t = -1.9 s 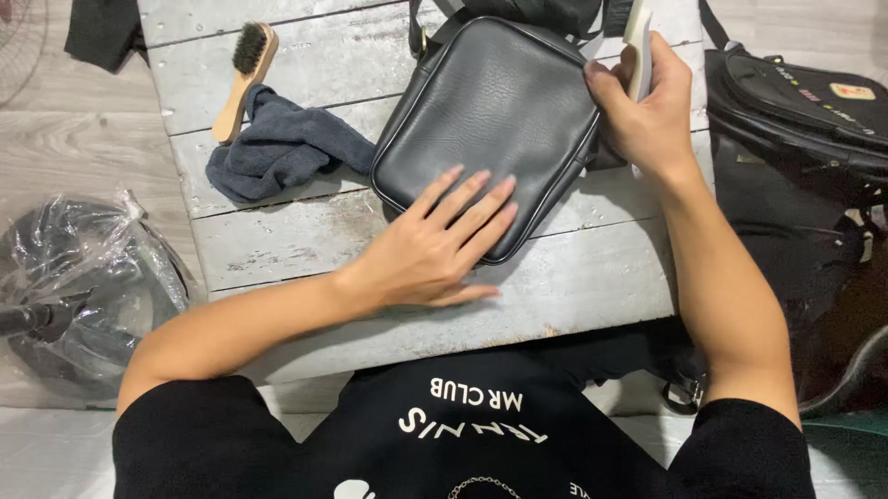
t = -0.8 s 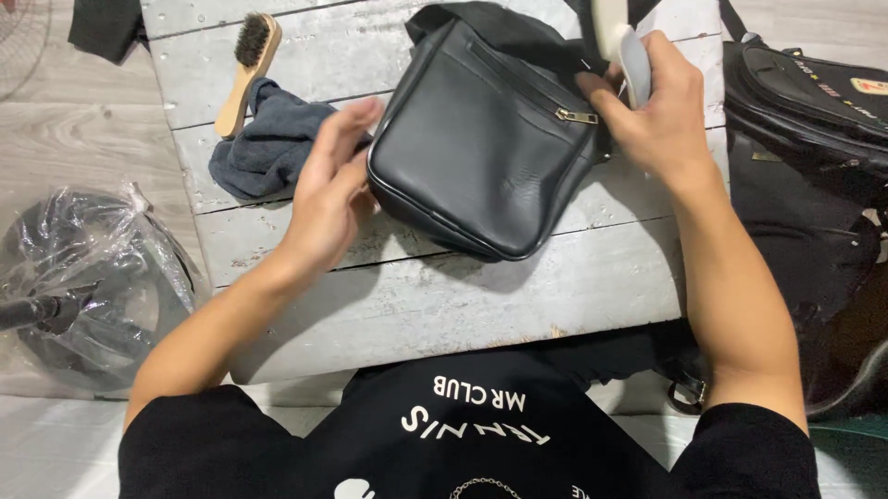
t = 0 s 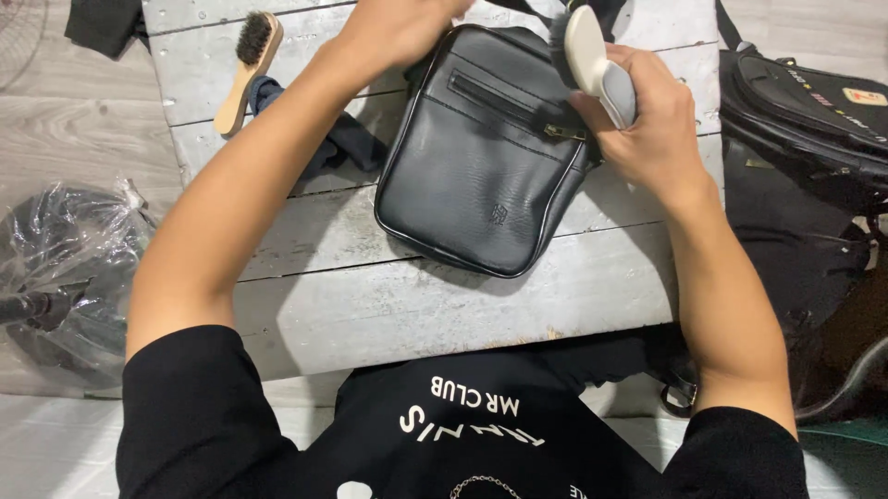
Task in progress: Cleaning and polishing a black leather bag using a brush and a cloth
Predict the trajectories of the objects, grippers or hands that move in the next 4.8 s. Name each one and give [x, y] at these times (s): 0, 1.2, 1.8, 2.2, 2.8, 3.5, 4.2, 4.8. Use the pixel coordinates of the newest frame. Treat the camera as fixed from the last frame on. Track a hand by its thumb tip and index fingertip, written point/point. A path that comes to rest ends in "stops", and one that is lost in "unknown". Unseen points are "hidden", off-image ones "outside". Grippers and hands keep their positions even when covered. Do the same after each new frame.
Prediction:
black leather bag: [488, 150] [475, 161] [475, 159] [481, 160] [487, 159] [475, 193] [479, 175] [471, 146]
white brush with grey handle: [599, 72] [483, 136] [532, 97] [593, 66] [577, 78] [561, 94] [515, 186] [543, 95]
dark blue-grey cloth: [322, 136] [322, 136] [322, 136] [322, 136] [494, 168] [376, 158] [382, 134] [363, 76]
left hand: [459, 6]/[450, 19] [402, 88]/[415, 70] [400, 91]/[415, 70] [352, 113]/[310, 73] [467, 159]/[499, 135] [385, 187]/[349, 175] [419, 166]/[377, 157] [419, 104]/[393, 124]
right hand: [575, 96]/[602, 63] [494, 156]/[488, 119] [522, 138]/[526, 97] [582, 105]/[593, 62] [572, 101]/[583, 65] [559, 111]/[571, 79] [523, 205]/[521, 170] [544, 115]/[548, 84]

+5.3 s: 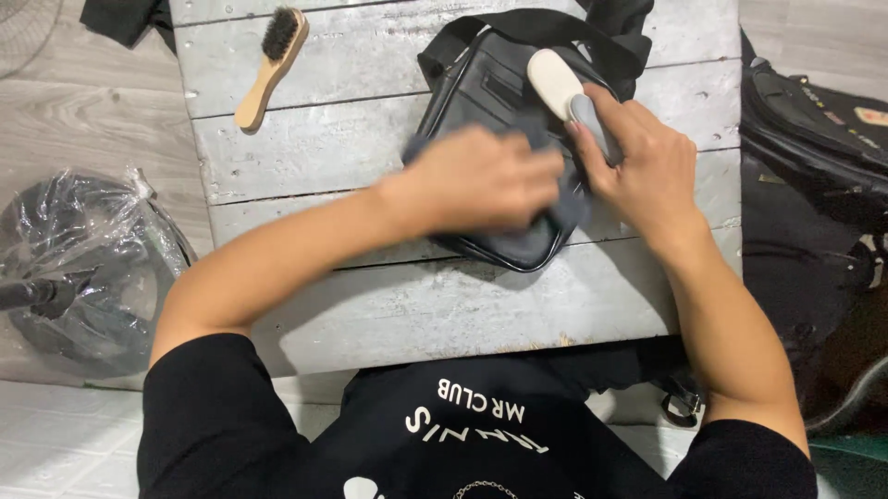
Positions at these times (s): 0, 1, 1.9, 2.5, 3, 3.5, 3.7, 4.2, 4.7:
black leather bag: [519, 146] [510, 158] [510, 158] [503, 160] [510, 159] [496, 172] [504, 178] stops
white brush with grey handle: [574, 103] [630, 98] [611, 111] [560, 140] [602, 100] [592, 111] [529, 193] [548, 136] [656, 120]
dark blue-grey cloth: [520, 187] [429, 52] [390, 85] [387, 124] [517, 200] [405, 120] [363, 136] [380, 115] [368, 153]
left hand: [536, 184]/[524, 179] [456, 75]/[435, 68] [409, 115]/[385, 107] [412, 128]/[377, 124] [537, 175]/[529, 159] [418, 147]/[418, 122] [374, 137]/[354, 124] [392, 139]/[376, 90] [340, 102]/[327, 78]
right hand: [580, 124]/[585, 90] [622, 127]/[636, 88] [603, 140]/[617, 103] [558, 179]/[555, 139] [600, 122]/[609, 89] [590, 130]/[605, 93] [552, 198]/[545, 161] [547, 162]/[554, 123] [640, 147]/[669, 144]

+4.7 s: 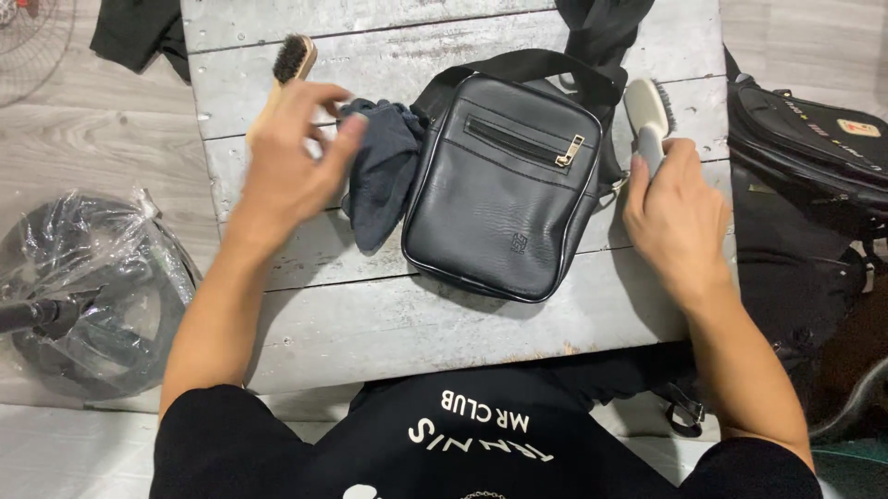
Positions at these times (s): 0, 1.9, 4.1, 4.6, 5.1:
white brush with grey handle: [649, 136] [642, 228] stops
grey wooden plank table: [469, 180] [490, 218] [497, 240] [502, 231] [498, 223]
left hand: [357, 122]/[344, 100] [259, 140]/[273, 139] [293, 168]/[294, 183] [299, 165]/[305, 177] [307, 168]/[316, 177]

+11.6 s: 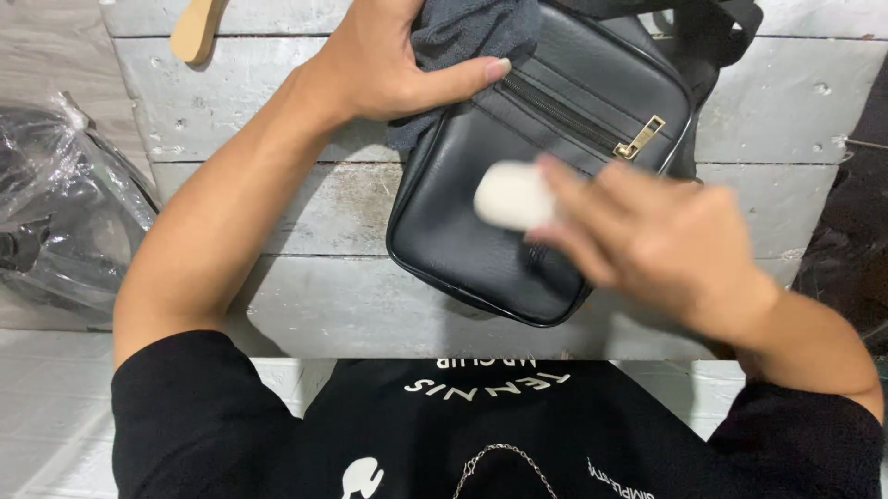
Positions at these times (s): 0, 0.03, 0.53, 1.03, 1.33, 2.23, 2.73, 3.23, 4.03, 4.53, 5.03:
black leather bag: hidden hidden [540, 163] [540, 162] [540, 162] [537, 161] [535, 163] [541, 155] [542, 169] [555, 147] [548, 147]
white brush with grey handle: [555, 208] [571, 180] [529, 252] [549, 208] [533, 259] [566, 178] [646, 87] [633, 54] [690, 51] [747, 8] [565, 164]
dark blue-grey cloth: hidden hidden [464, 33] [467, 33] [469, 27] [469, 24] [458, 16] [476, 195] [422, 35] [425, 31] [429, 24]
right hand: [534, 231]/[542, 169] [547, 207]/[564, 145] [517, 272]/[512, 206] [537, 228]/[546, 157] [523, 270]/[518, 205] [540, 215]/[558, 138] [616, 112]/[651, 34] [604, 74]/outside [614, 78]/[727, 48] [734, 30]/[749, 15] [573, 187]/[601, 159]

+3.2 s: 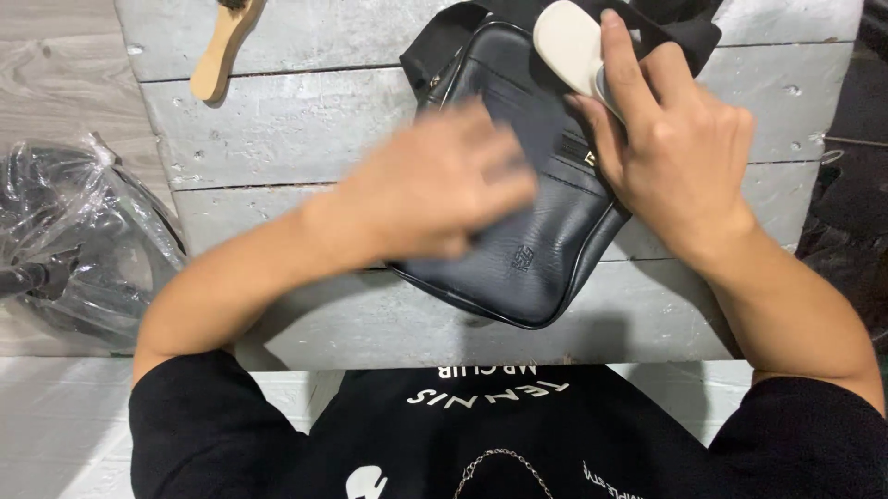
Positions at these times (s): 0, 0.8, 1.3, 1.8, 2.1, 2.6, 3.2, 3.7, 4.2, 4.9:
white brush with grey handle: [599, 76] [652, 71] [699, 31] [545, 176] [511, 218] [534, 123] [517, 184] [550, 130] [506, 220] [510, 204]
dark blue-grey cloth: [465, 208] [409, 70] [412, 66] [415, 60] [412, 42] stops
left hand: [479, 198]/[512, 183] [455, 83]/[420, 68] [454, 35]/[430, 65] [471, 59]/[435, 59] [464, 46]/[433, 61] stops
right hand: [576, 95]/[609, 17] [586, 97]/[685, 66] [692, 50]/[701, 37] [555, 197]/[576, 170] [516, 224]/[500, 194] [529, 165]/[515, 120] [533, 190]/[516, 156] [543, 169]/[537, 123] [511, 223]/[498, 191] [516, 216]/[505, 181]

